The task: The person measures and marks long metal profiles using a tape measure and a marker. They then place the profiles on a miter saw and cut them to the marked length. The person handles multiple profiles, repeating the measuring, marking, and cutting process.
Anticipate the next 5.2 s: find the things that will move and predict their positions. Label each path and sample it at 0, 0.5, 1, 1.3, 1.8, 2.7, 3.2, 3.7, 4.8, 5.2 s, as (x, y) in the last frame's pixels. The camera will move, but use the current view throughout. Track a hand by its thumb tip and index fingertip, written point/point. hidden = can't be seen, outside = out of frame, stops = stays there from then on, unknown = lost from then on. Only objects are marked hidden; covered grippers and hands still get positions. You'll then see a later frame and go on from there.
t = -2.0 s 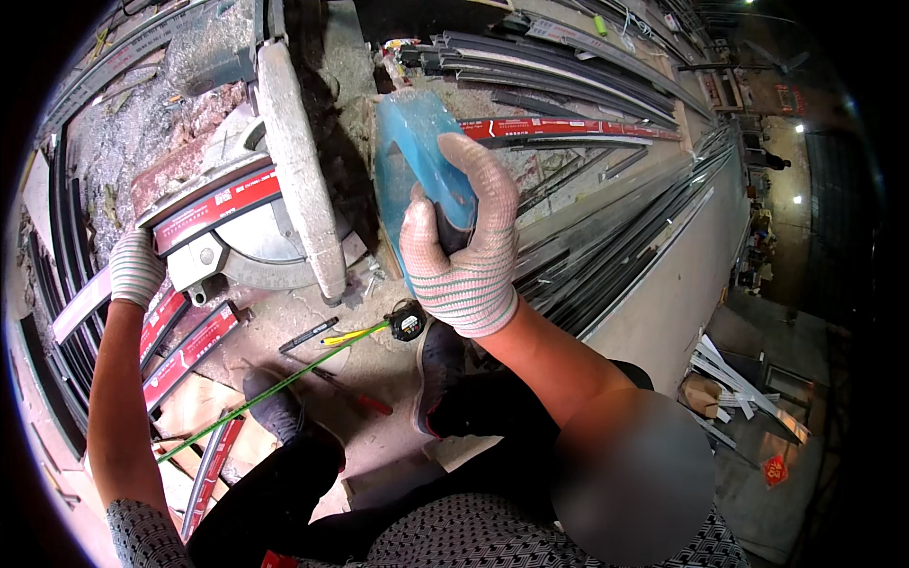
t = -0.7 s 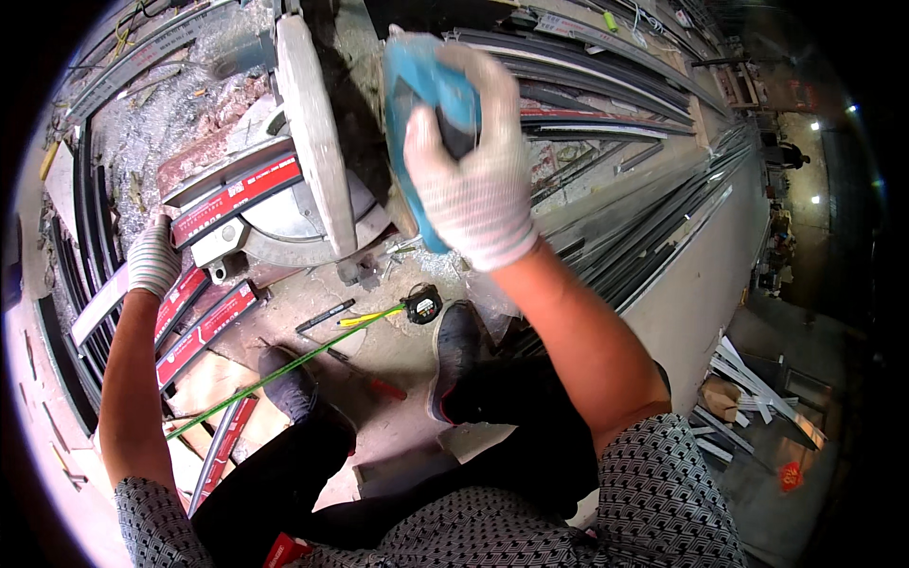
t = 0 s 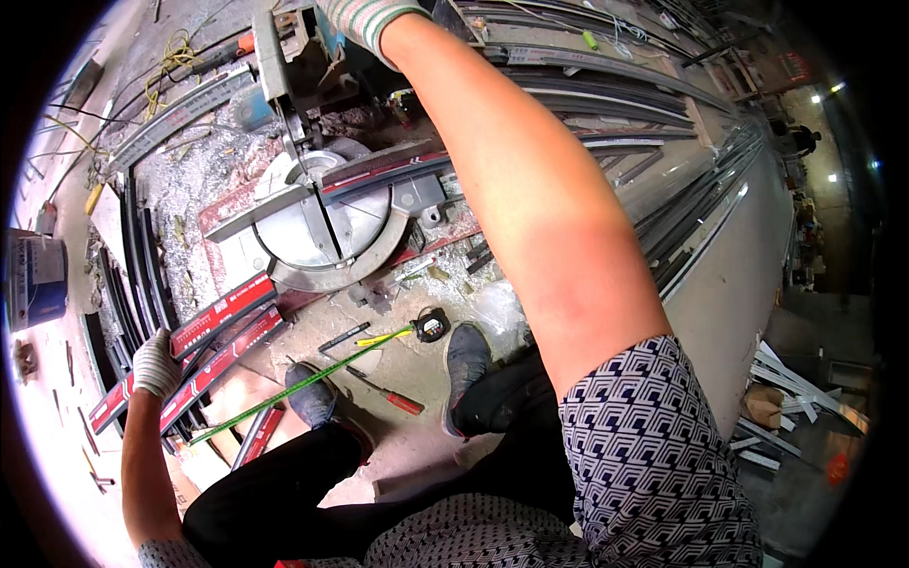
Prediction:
miter saw with blue handle: (320, 99) (302, 103) stops
short metal profile with red film: (178, 345) (186, 407) (187, 404) (197, 383) (200, 370) (194, 366) (200, 358) (185, 367) (185, 363) (194, 356)
dark gray and silver metal profile: (632, 143) (632, 143) (592, 154) (597, 150) (597, 147) (602, 161) (613, 176) (615, 177) (627, 171) (626, 142)
left hand: (173, 351)/(169, 341) (182, 414)/(173, 397) (182, 424)/(179, 410) (182, 419)/(177, 407) (181, 413)/(178, 406) (183, 410)/(179, 406) (183, 408)/(176, 404) (181, 414)/(176, 410) (181, 411)/(177, 405) (185, 410)/(181, 401)
right hand: outside (447, 16)/(442, 27) (531, 173)/(529, 180) (527, 155)/(526, 163) (523, 154)/(526, 160) (541, 174)/(540, 187) (553, 191)/(559, 202) (576, 203)/(571, 203) (601, 192)/(595, 192) (587, 161)/(585, 161)

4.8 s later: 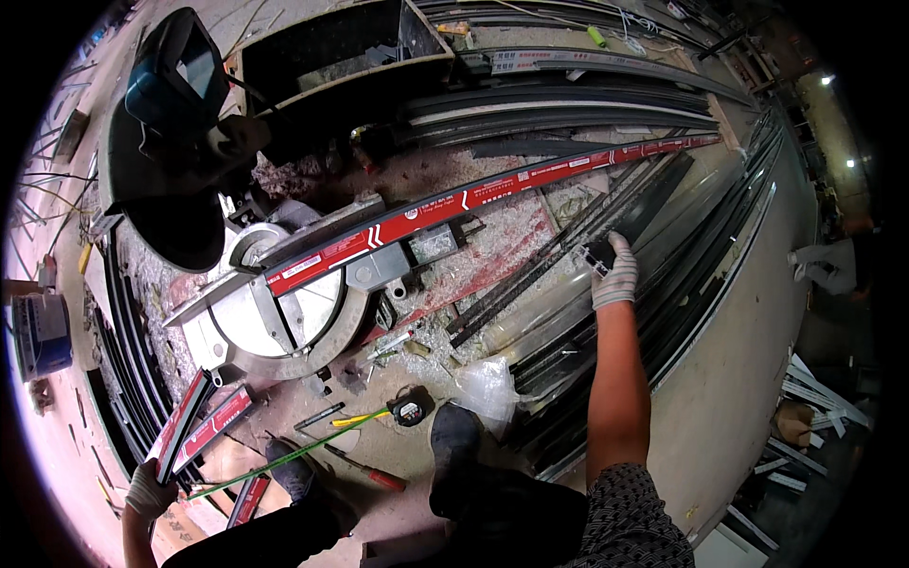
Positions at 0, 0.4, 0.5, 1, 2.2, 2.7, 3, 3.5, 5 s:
dark gray and silver metal profile: (646, 203) (643, 163) (628, 145) (628, 116) (574, 122) stops
right hand: (614, 231)/(607, 230) (595, 190)/(593, 189) (588, 163)/(588, 164) (549, 113)/(549, 118) (501, 282)/(525, 283) (483, 279)/(497, 257) (482, 281)/(499, 254) (484, 281)/(499, 253) (485, 284)/(504, 248)

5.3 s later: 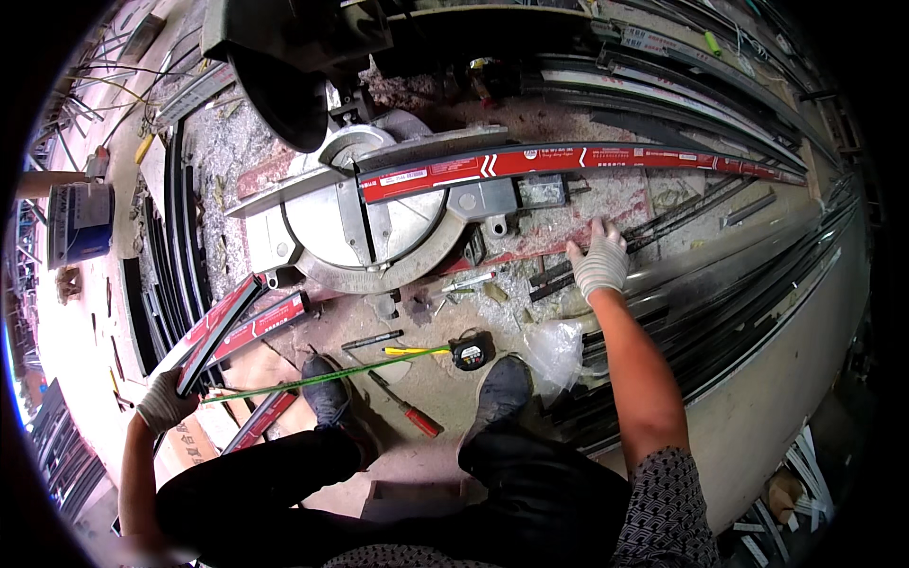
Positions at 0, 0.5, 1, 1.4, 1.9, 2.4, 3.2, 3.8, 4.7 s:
short metal profile with red film: (203, 345) (203, 353) (211, 351) stops

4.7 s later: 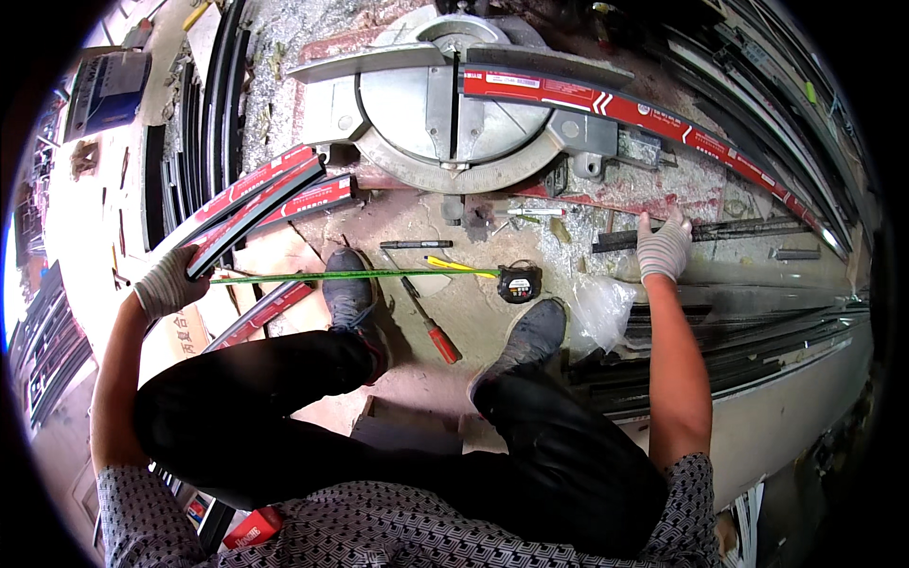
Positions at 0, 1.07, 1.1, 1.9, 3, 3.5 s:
short metal profile with red film: (234, 227) (241, 228) (249, 221) (257, 272) (244, 313) (264, 294)
tape measure with green blade: (518, 283) (518, 283) (518, 283) (518, 283) (518, 283) (508, 301)
left hand: (205, 278)/(204, 270) (210, 279)/(209, 269) (215, 275)/(214, 265) (254, 285)/(252, 267) (233, 343)/(227, 307) (315, 301)/(301, 298)
right hand: (646, 215)/(674, 206) (604, 236)/(616, 236) (607, 239)/(619, 238) (605, 235)/(614, 236) stops

